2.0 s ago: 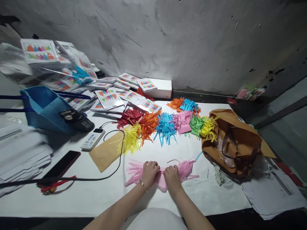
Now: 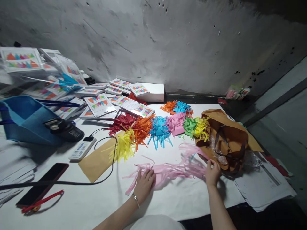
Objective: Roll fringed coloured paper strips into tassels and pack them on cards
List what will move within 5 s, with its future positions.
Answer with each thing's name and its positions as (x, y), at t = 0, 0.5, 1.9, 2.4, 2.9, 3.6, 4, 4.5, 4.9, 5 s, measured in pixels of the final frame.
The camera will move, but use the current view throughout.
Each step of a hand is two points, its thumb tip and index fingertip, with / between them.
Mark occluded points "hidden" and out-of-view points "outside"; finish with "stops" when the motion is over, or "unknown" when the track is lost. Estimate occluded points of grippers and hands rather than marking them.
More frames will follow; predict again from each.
pink fringed paper tassel: (201, 155) (192, 181) hidden hidden hidden (186, 188) (171, 199) (165, 206) stops
pink fringed paper tassel: (162, 174) (153, 166) stops
left hand: (152, 179)/(156, 176) (192, 185)/(191, 186) (213, 156)/(213, 159) (215, 156)/(215, 158) (218, 159)/(215, 161) (188, 178)/(187, 180) (169, 193)/(169, 198) (166, 201)/(165, 207) (168, 200)/(166, 203) (168, 200)/(166, 203)
right hand: (209, 161)/(208, 161) (198, 189)/(190, 184) unknown

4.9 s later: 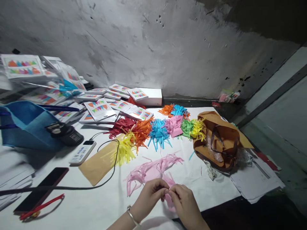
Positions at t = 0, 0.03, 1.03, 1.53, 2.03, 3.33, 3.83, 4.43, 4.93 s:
pink fringed paper tassel: (169, 197) (169, 197) (169, 193) (163, 207) (155, 193) (125, 141) stops
pink fringed paper tassel: (153, 171) (153, 171) (153, 171) (153, 171) (153, 171) (157, 188) (157, 191) (153, 190) (153, 190)
left hand: (171, 190)/(169, 193) (171, 190)/(169, 193) (165, 191)/(167, 194) (156, 198)/(160, 199) (144, 174)/(146, 179) (154, 197)/(157, 194) (150, 204)/(155, 204) (146, 186)/(145, 191) (147, 187)/(147, 186)
right hand: (172, 191)/(170, 199) (171, 191)/(170, 199) (171, 191)/(168, 193) (167, 197)/(166, 202) (165, 189)/(163, 188) (162, 193)/(156, 187) (162, 201)/(161, 202) (157, 181)/(158, 184) (156, 191)/(155, 193)

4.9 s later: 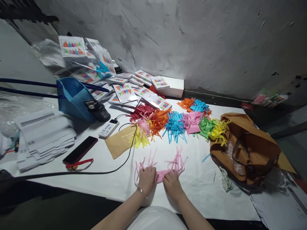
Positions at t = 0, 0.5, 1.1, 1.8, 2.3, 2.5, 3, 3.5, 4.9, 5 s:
pink fringed paper tassel: (161, 176) (161, 178) (161, 177) (159, 179) (158, 177) (155, 178) (156, 182) (157, 180) (159, 182) (159, 181)
left hand: (157, 174)/(157, 173) (156, 180)/(158, 182) (155, 174)/(154, 177) (154, 182)/(156, 184) (151, 174)/(151, 177) (152, 174)/(151, 176) (153, 180)/(154, 183) (150, 179)/(151, 181) (153, 178)/(154, 178) (153, 178)/(155, 178)
right hand: (164, 181)/(163, 182) (166, 181)/(164, 182) (168, 172)/(168, 173) (165, 182)/(164, 184) (167, 173)/(166, 173) (162, 178)/(160, 179) (161, 181)/(160, 183) (166, 174)/(165, 176) (166, 180)/(165, 182) (167, 179)/(165, 181)

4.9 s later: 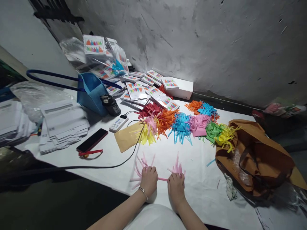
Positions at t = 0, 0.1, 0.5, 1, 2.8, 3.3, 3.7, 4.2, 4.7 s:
pink fringed paper tassel: (163, 180) (163, 179) (163, 179) (171, 185) hidden hidden hidden (215, 179) (188, 179)
left hand: (156, 175)/(158, 176) (157, 175)/(158, 176) (161, 179)/(161, 181) (175, 182)/(172, 184) (240, 169)/(243, 171) unknown
right hand: (169, 179)/(168, 181) (170, 178)/(168, 180) (165, 180)/(164, 181) (178, 180)/(174, 182) unknown

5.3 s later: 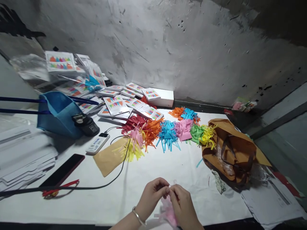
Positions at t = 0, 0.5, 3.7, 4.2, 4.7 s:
pink fringed paper tassel: (168, 206) (161, 197) (133, 141) stops
blue fringed paper strip: hidden hidden (169, 132) (171, 133) (177, 134)
left hand: (171, 187)/(169, 188) (160, 180)/(159, 186) unknown
right hand: (172, 190)/(168, 198) (163, 189)/(162, 196) (176, 138)/(174, 138) (181, 135)/(182, 135) (185, 136)/(186, 137)

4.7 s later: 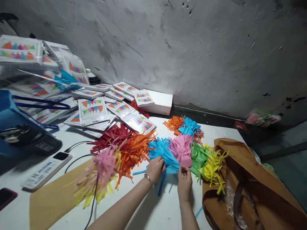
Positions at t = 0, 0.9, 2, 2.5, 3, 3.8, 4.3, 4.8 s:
blue fringed paper strip: (170, 164) (189, 223) outside outside outside outside outside outside
left hand: (164, 163)/(165, 166) outside/(192, 228) outside outside outside outside outside outside
right hand: (180, 169)/(182, 168) outside outside outside outside outside outside outside

